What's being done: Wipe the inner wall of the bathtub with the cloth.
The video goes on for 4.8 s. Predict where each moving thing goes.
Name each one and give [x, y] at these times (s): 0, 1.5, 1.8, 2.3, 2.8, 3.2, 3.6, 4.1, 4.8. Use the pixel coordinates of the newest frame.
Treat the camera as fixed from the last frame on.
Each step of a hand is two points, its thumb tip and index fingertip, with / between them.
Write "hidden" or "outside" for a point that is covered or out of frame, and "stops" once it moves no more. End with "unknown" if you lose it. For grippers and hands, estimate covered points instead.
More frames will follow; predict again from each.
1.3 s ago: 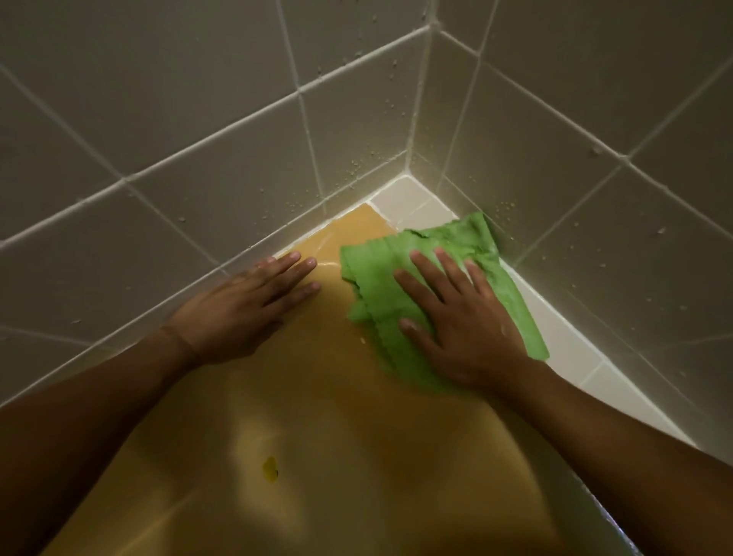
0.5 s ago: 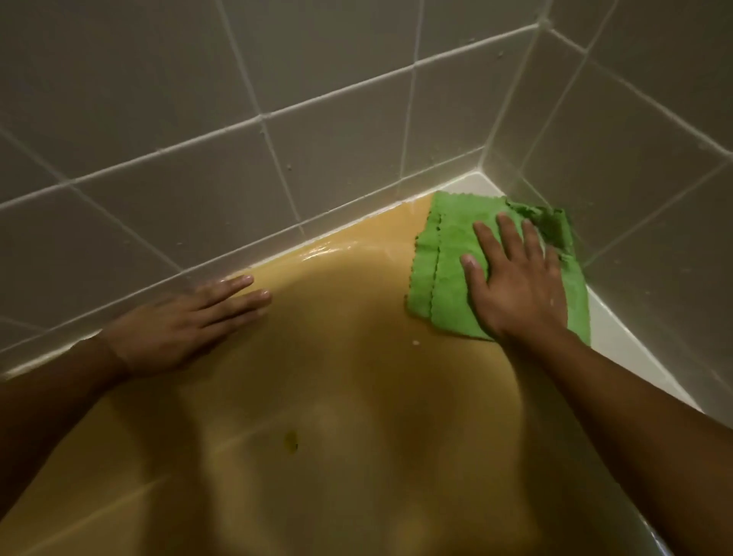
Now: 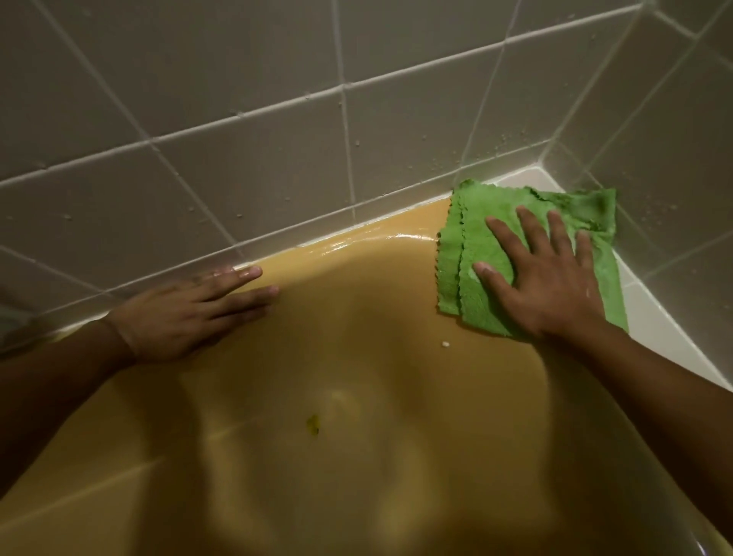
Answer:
green cleaning cloth: [529, 259] [462, 255] [441, 255] [386, 260] [307, 276] [304, 283] [228, 308] [181, 332] [93, 351]
left hand: [231, 322]/[266, 300] [237, 315]/[276, 294] [220, 323]/[255, 299] [209, 327]/[244, 303] [143, 353]/[173, 320] [98, 358]/[138, 327] [79, 384]/[123, 348] outside outside
right hand: [483, 259]/[499, 215] [371, 236]/[415, 206] [399, 259]/[417, 209] [359, 262]/[370, 221] [295, 282]/[301, 242] [297, 278]/[310, 241] [212, 315]/[220, 273] [157, 341]/[166, 297] [60, 373]/[86, 329]

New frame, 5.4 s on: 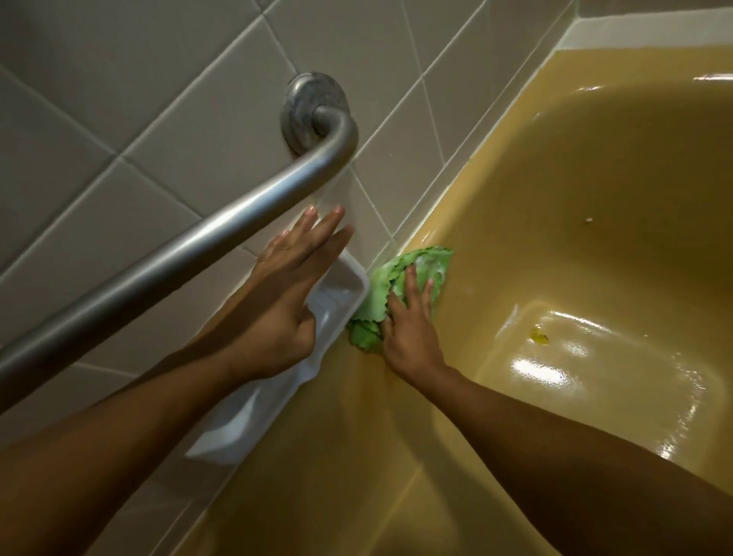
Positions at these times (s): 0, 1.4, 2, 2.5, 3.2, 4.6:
green cleaning cloth: [395, 292] [417, 286] [402, 294] [354, 294] [330, 314] [277, 397]
left hand: [305, 303]/[347, 222] [278, 353]/[297, 266] [251, 385]/[268, 305] [253, 371]/[263, 305] [249, 371]/[260, 306] [227, 386]/[251, 328]
right hand: [387, 315]/[382, 297] [391, 280]/[439, 260] [382, 322]/[390, 285] [344, 302]/[354, 278] [299, 344]/[310, 304] [239, 445]/[246, 408]

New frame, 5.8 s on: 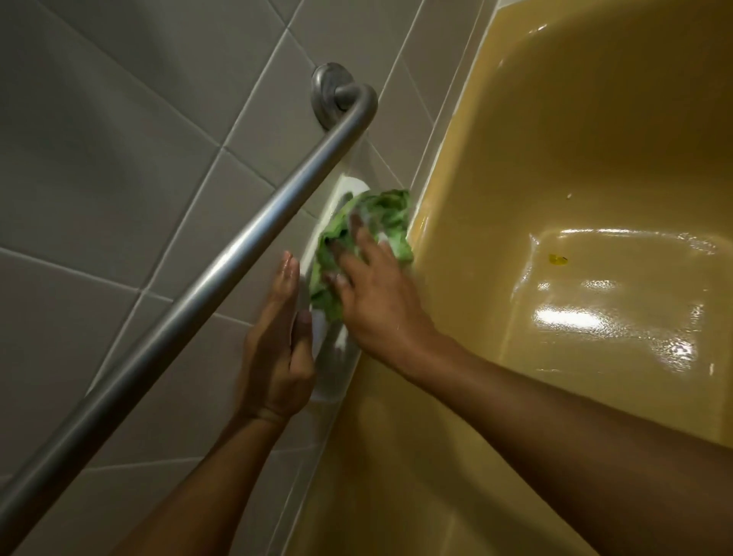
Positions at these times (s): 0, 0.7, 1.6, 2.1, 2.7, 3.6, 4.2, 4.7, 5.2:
green cleaning cloth: [360, 246] [343, 238] [279, 382] [370, 372] [360, 349] [345, 385] [359, 388] [361, 354] [376, 315]
left hand: [302, 310]/[291, 264] [288, 311]/[271, 267] [166, 471]/[176, 406] [295, 369]/[293, 321] [320, 359]/[317, 302] [318, 342]/[327, 296] [318, 344]/[327, 295] [324, 353]/[326, 293] [327, 352]/[331, 292]
right hand: [333, 270]/[329, 237] [323, 285]/[322, 273] [261, 446]/[248, 426] [370, 353]/[356, 348] [337, 364]/[332, 350] [340, 401]/[333, 388] [352, 386]/[370, 357] [355, 344]/[372, 324] [369, 313]/[386, 278]

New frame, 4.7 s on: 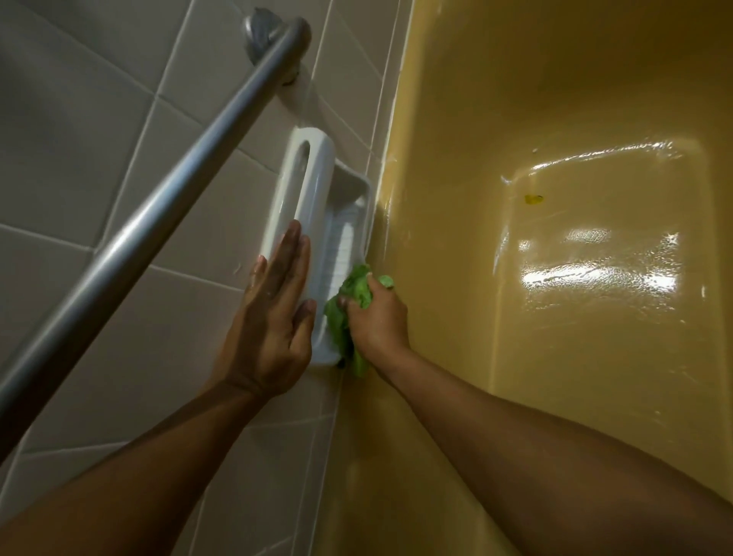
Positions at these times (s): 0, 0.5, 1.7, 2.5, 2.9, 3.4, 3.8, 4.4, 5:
green cleaning cloth: [353, 310] [360, 268] [382, 383] [428, 439] [388, 448] [351, 378] [369, 365] [366, 382] [352, 377]
left hand: [308, 300]/[298, 237] [310, 296]/[302, 233] [335, 399]/[308, 360] [387, 464]/[384, 444] [332, 446]/[337, 422] [321, 398]/[300, 397] [338, 374]/[338, 371] [307, 369]/[304, 372] [315, 349]/[306, 367]
right hand: [343, 298]/[358, 278] [352, 266]/[363, 230] [396, 376]/[364, 341] [398, 381]/[356, 351] [290, 301]/[277, 294] [294, 296]/[272, 289] [298, 293]/[274, 291] stops

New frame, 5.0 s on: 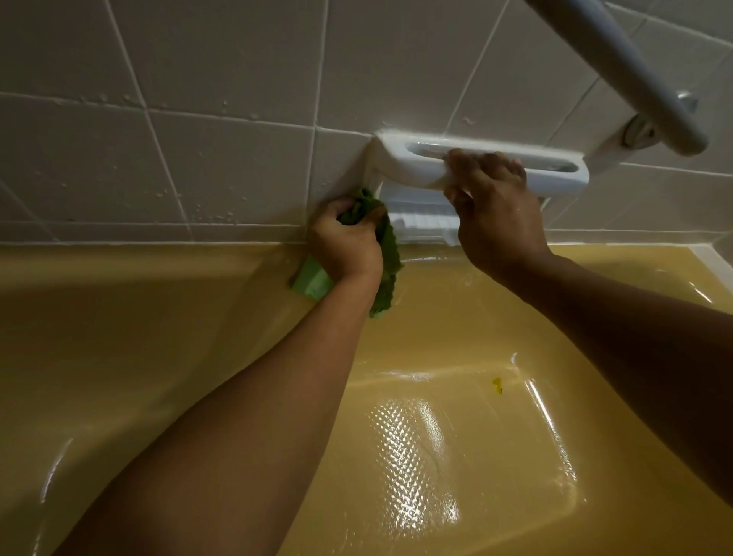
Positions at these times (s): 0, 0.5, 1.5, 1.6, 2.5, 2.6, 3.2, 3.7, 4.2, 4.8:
green cleaning cloth: [361, 252] [366, 214] [365, 228] [364, 228] [363, 247] [353, 244] [297, 292] [286, 282] [326, 265] [340, 278]
left hand: [383, 210]/[363, 205] [367, 169]/[354, 161] [379, 249]/[365, 193] [366, 253]/[362, 195] [350, 264]/[349, 225] [329, 261]/[332, 221] [290, 260]/[309, 238] [291, 268]/[306, 252] [316, 311]/[343, 262] [315, 301]/[357, 265]

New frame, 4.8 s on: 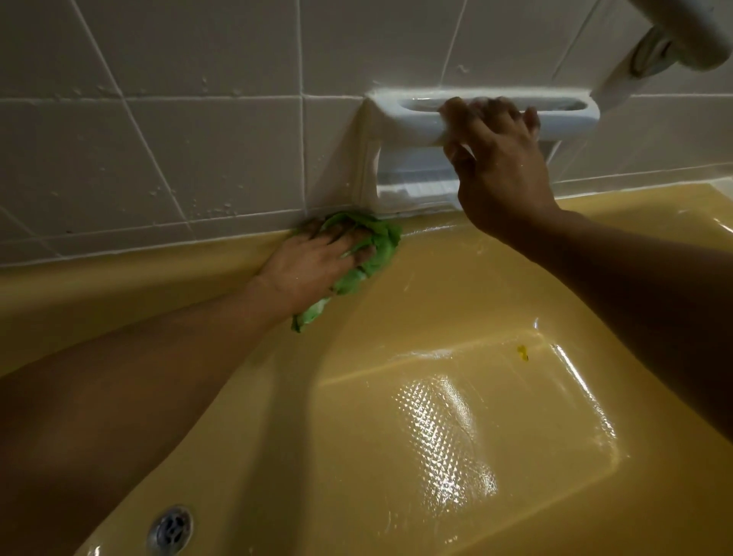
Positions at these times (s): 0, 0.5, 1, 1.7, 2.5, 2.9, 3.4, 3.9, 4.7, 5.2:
green cleaning cloth: [349, 259] [334, 266] [322, 267] [85, 307] [40, 320] [49, 312] outside outside outside outside
left hand: [327, 286]/[365, 244] [315, 305]/[343, 250] [310, 300]/[333, 254] [69, 302]/[107, 263] outside outside outside outside outside unknown
right hand: [459, 145]/[448, 114] [456, 146]/[446, 114] [456, 148]/[449, 112] [107, 335]/[94, 278] [95, 290]/[104, 296] [16, 339]/[58, 276] outside outside outside outside

